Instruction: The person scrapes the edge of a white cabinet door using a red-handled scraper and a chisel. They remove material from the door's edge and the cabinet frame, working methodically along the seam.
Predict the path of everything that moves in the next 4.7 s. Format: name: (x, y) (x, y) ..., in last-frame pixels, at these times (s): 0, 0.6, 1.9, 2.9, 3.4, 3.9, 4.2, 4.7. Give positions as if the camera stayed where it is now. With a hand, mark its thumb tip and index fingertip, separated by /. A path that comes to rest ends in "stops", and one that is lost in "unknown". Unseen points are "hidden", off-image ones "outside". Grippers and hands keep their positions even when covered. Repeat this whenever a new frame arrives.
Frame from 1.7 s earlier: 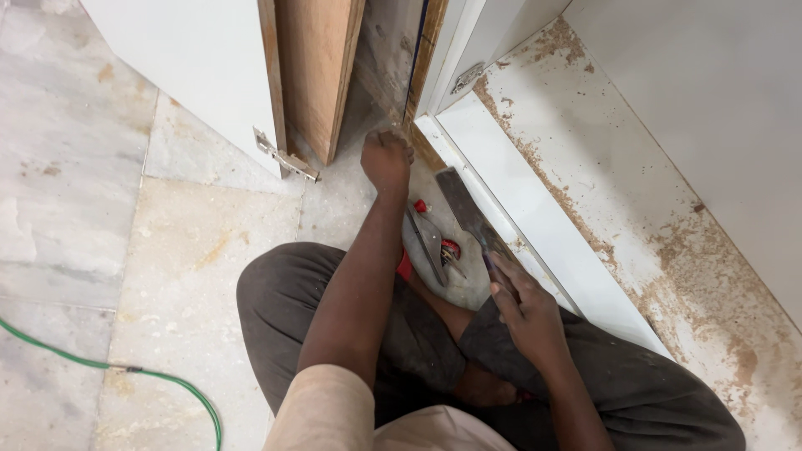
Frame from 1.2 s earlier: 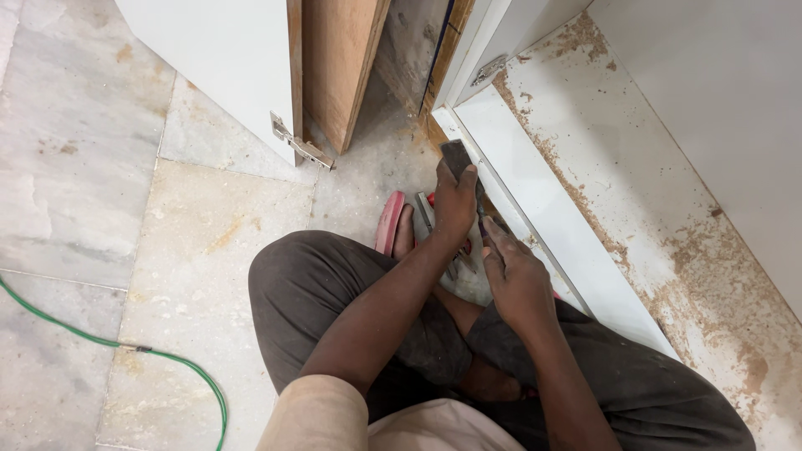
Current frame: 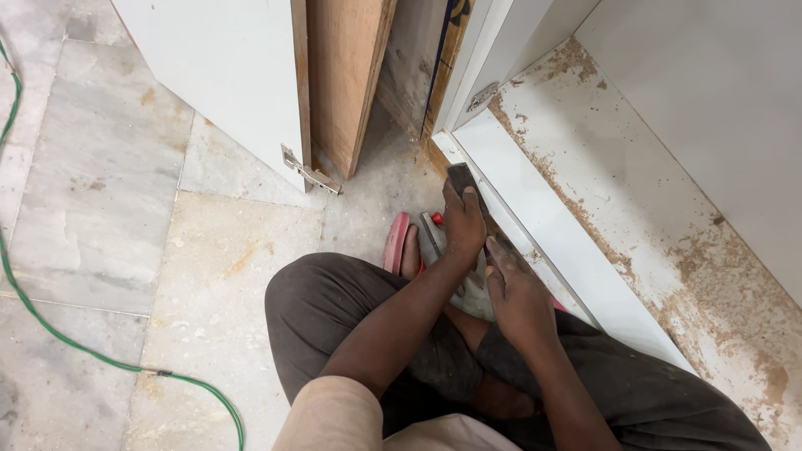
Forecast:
left hand: (468, 193)/(453, 179) (466, 192)/(457, 177) (463, 185)/(454, 166) (456, 184)/(452, 165) (455, 181)/(449, 162) (454, 179)/(446, 158) stops
right hand: (489, 274)/(492, 246) (482, 271)/(487, 241) (478, 266)/(485, 236) (472, 261)/(478, 232) (469, 261)/(476, 230) (469, 258)/(477, 229) stops

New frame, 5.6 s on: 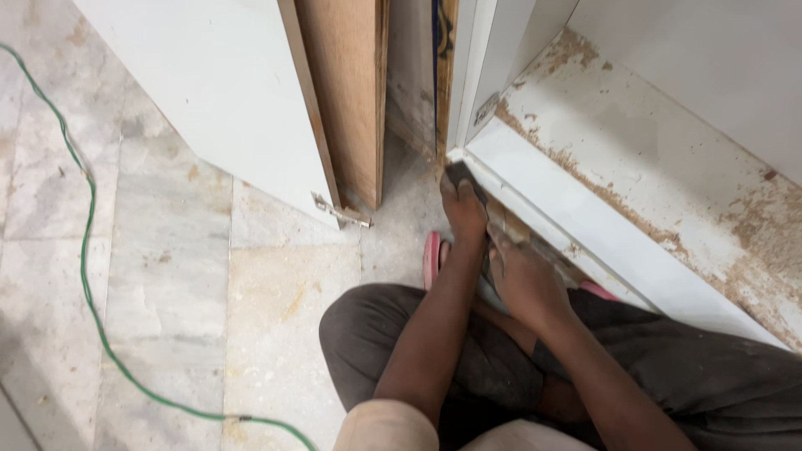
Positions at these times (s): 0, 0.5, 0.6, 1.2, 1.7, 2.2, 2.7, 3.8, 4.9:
flat metal file with dark purple handle: (482, 210) (479, 210) (479, 201) (484, 203) (485, 204) (486, 211) (487, 210) (484, 200) (551, 275)
left hand: (463, 183)/(453, 162) (461, 181)/(450, 162) (461, 180)/(450, 161) (467, 184)/(451, 166) (466, 182)/(452, 163) (466, 183)/(453, 164) (466, 181)/(453, 163) (451, 172)/(442, 162) (472, 167)/(452, 169)
right hand: (491, 252)/(493, 223) (490, 251)/(490, 222) (490, 249)/(490, 220) (498, 258)/(500, 227) (496, 254)/(497, 224) (497, 253)/(497, 224) (498, 251)/(498, 221) (514, 256)/(512, 223) (590, 346)/(589, 313)

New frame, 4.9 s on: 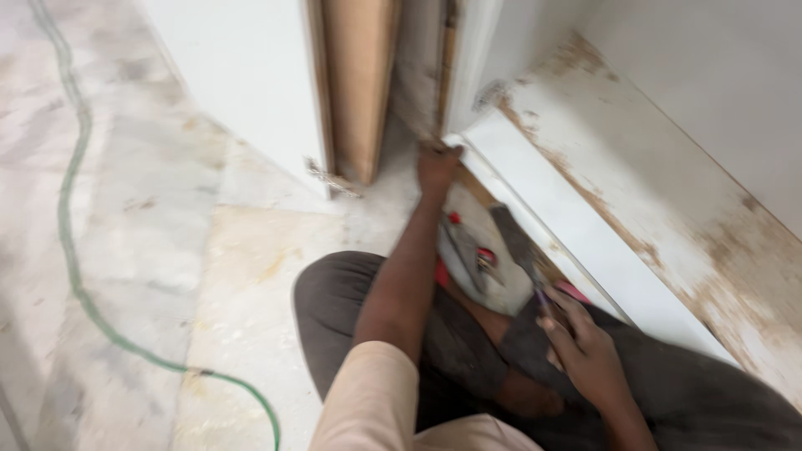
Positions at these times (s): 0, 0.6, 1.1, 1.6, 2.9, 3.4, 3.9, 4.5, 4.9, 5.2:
flat metal file with dark purple handle: (521, 253) (532, 253) (539, 240) (520, 267) (516, 240) (515, 240) (515, 239) (509, 243) (506, 245) (507, 238)
left hand: (462, 147)/(443, 147) (449, 164)/(446, 163) (481, 224)/(478, 208) (513, 242)/(516, 245) (498, 208)/(483, 199) (499, 208)/(485, 199) (499, 208)/(492, 194) (495, 208)/(492, 197) stops
right hand: (548, 322)/(552, 292) (553, 306)/(560, 282) (549, 311)/(564, 280) (535, 339)/(543, 299) (529, 298)/(530, 269) (531, 300)/(531, 269) (526, 298)/(529, 267) (522, 301)/(524, 269) stops

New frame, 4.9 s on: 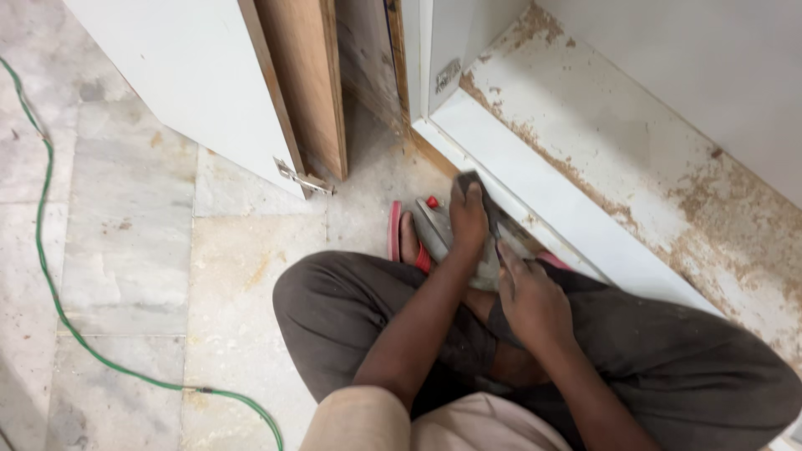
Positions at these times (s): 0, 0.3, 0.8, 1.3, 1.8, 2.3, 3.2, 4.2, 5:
right hand: (504, 276)/(504, 240) (501, 277)/(503, 244) (499, 276)/(502, 243) (498, 274)/(502, 241) (501, 274)/(503, 239) (497, 272)/(500, 238) (497, 269)/(499, 237) (491, 264)/(496, 233) (488, 263)/(495, 232)

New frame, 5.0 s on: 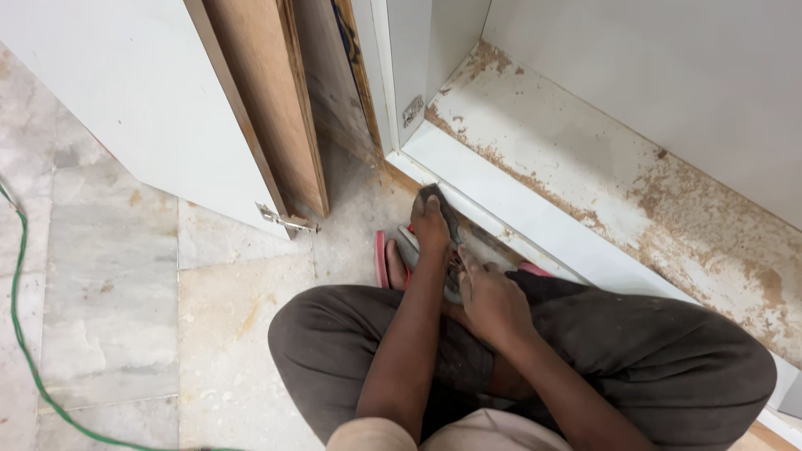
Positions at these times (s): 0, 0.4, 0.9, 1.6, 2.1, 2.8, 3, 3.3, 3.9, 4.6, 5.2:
flat metal file with dark purple handle: (450, 229) (453, 234) (451, 234) (445, 228) (442, 224) (438, 220) (441, 230) (438, 224) (439, 217) stops
left hand: (435, 200)/(442, 199) (434, 199)/(440, 191) (432, 198)/(437, 189) (426, 194)/(431, 185) (424, 193)/(432, 185) (421, 192)/(429, 188) (420, 192)/(428, 184) (419, 193)/(429, 187) (420, 192)/(429, 186) (418, 193)/(426, 185) (419, 191)/(425, 181)
right hand: (462, 280)/(464, 249) (464, 273)/(465, 245) (461, 276)/(461, 246) (456, 273)/(458, 242) (453, 270)/(454, 240) stops

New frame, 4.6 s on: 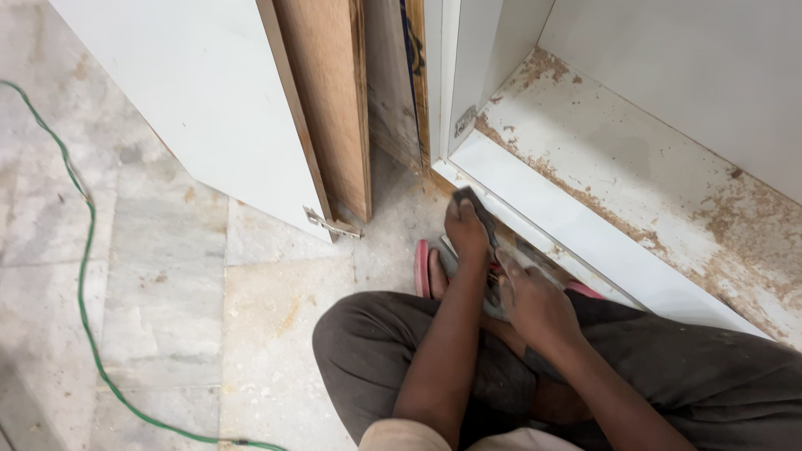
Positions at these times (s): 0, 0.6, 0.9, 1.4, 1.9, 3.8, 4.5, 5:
flat metal file with dark purple handle: (486, 229) (488, 231) (487, 225) (486, 229) (485, 231) hidden (530, 371) (638, 190)
left hand: (466, 205)/(474, 197) (467, 203)/(473, 193) (466, 204)/(474, 196) (464, 202)/(474, 201) (464, 201)/(474, 196) (431, 256)/(427, 232) (460, 390)/(463, 357) (503, 306)/(506, 279)

